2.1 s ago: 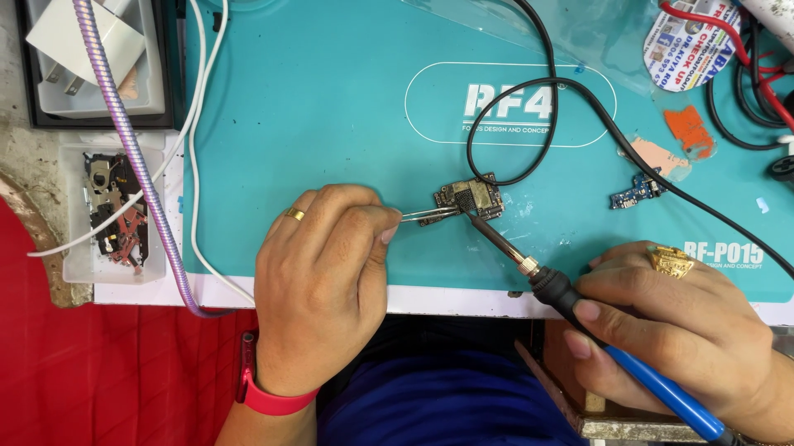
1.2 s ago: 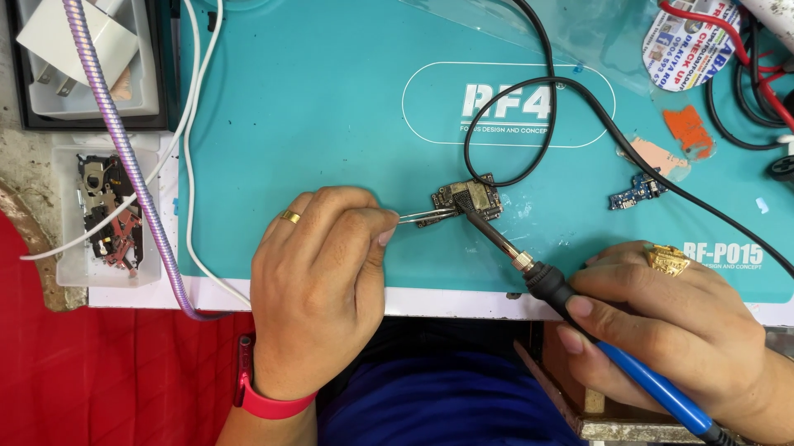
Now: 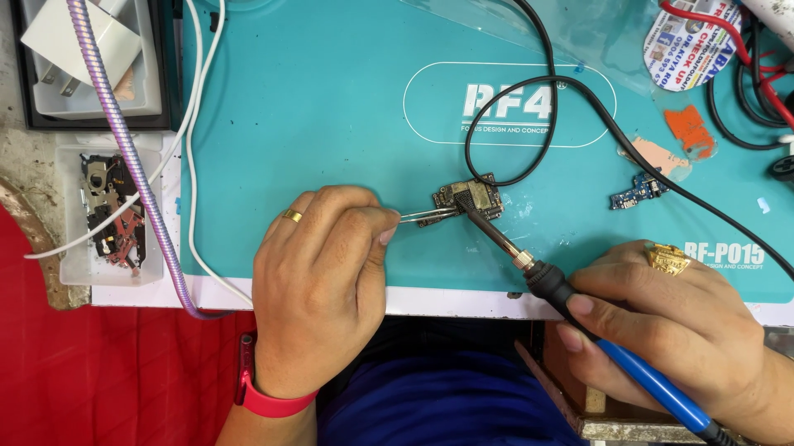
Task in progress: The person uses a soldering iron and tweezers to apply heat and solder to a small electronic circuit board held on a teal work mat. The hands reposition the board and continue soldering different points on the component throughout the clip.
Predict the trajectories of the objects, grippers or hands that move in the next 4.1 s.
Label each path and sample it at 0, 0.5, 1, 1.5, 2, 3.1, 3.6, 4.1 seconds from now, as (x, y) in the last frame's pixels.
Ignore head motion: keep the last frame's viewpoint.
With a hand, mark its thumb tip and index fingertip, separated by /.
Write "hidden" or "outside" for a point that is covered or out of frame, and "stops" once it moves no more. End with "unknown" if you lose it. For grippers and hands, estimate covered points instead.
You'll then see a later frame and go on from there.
blue and black soldering iron: (573, 304) (573, 302) (576, 310) (583, 313) (579, 312) (594, 311) (604, 284) (598, 286)
right hand: (568, 330)/(581, 307) (567, 329)/(586, 308) (569, 334)/(585, 315) (579, 338)/(595, 314) (577, 336)/(590, 314) (594, 346)/(611, 306) (627, 312)/(637, 270) (622, 317)/(627, 270)

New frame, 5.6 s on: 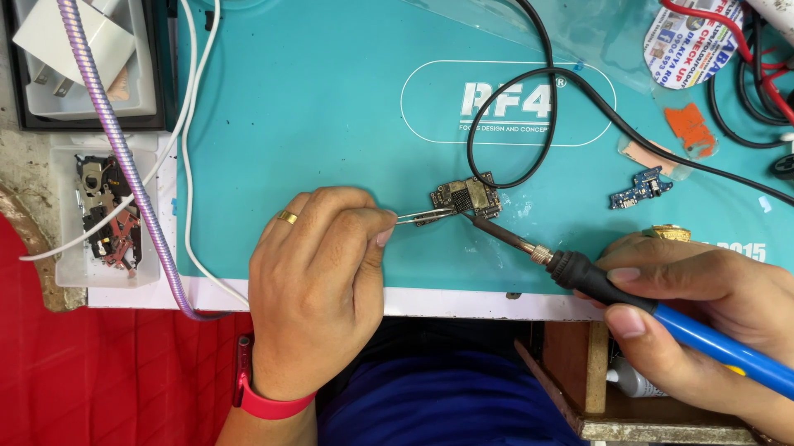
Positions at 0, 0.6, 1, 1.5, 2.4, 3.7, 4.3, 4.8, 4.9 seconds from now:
right hand: (622, 316)/(629, 270) (623, 315)/(628, 268) (619, 314)/(615, 281) (618, 311)/(628, 273) (629, 311)/(621, 278) (597, 321)/(619, 283) (599, 327)/(619, 295) (598, 325)/(620, 290) (595, 320)/(620, 286)

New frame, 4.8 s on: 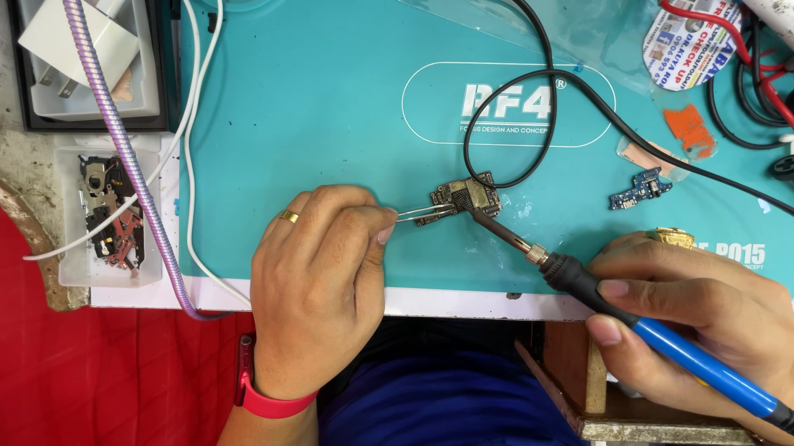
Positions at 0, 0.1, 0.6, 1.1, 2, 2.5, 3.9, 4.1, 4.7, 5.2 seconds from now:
blue and black soldering iron: (592, 291) (592, 289) (618, 273) (617, 278) (596, 283) (593, 285) (589, 285) (587, 283) (589, 284) (594, 285)
metal tweezers: (413, 214) (412, 215) (459, 310) (450, 281) (413, 221) stops
left hand: (367, 219)/(385, 225) (366, 220)/(383, 226) (434, 347)/(445, 332) (419, 304)/(429, 290) (356, 238)/(387, 230) (356, 237)/(386, 228) (364, 230)/(386, 227) stops
right hand: (597, 324)/(619, 290) (594, 320)/(618, 286) (634, 306)/(650, 264) (635, 308)/(663, 276) (595, 309)/(606, 285) (601, 313)/(609, 280) (597, 316)/(620, 276) (595, 316)/(614, 273) (599, 319)/(618, 273) (602, 315)/(612, 282)

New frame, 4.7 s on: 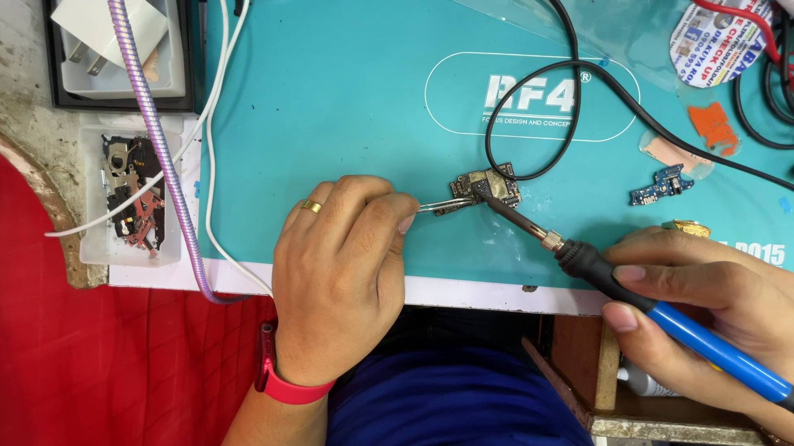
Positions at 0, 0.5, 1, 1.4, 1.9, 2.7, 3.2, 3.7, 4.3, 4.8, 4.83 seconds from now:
blue and black soldering iron: (607, 276) (611, 278) (635, 283) (640, 281) (661, 280) (665, 276) (692, 265) (702, 261) (635, 321) (626, 314) (624, 313)
metal tweezers: (433, 206) (435, 205) (426, 190) (421, 190) (418, 215) (417, 246) (413, 239) (394, 229) (434, 237) (449, 221) (449, 221)
left hand: (380, 216)/(406, 213) (381, 216)/(408, 213) (376, 210)/(411, 182) (376, 203)/(403, 187) (385, 218)/(400, 211) (381, 258)/(415, 249) (357, 248)/(390, 246) (363, 245)/(376, 230) (389, 242)/(422, 238) (399, 226)/(423, 224) (402, 226)/(423, 224)
right hand: (616, 311)/(638, 265) (618, 308)/(629, 276) (653, 314)/(685, 277) (663, 313)/(691, 280) (687, 315)/(709, 272) (695, 305)/(718, 269) (723, 293)/(740, 260) (734, 292)/(751, 255) (635, 358)/(656, 322) (626, 345)/(632, 309) (625, 345)/(631, 308)

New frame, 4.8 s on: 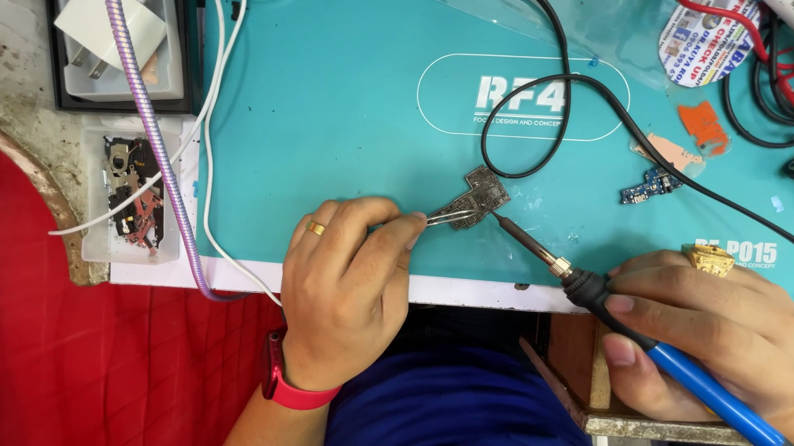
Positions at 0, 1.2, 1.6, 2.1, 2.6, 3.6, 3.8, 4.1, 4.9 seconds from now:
blue and black soldering iron: (610, 310) (602, 307) (601, 308) (601, 308) (601, 308) (600, 308) (601, 310) (596, 306) (595, 305)
right hand: (611, 341)/(617, 305) (603, 340)/(612, 307) (602, 340)/(610, 307) (603, 338)/(614, 310) (603, 341)/(615, 310) (603, 341)/(614, 310) (602, 339)/(615, 312) (597, 339)/(612, 311) (595, 334)/(608, 305)

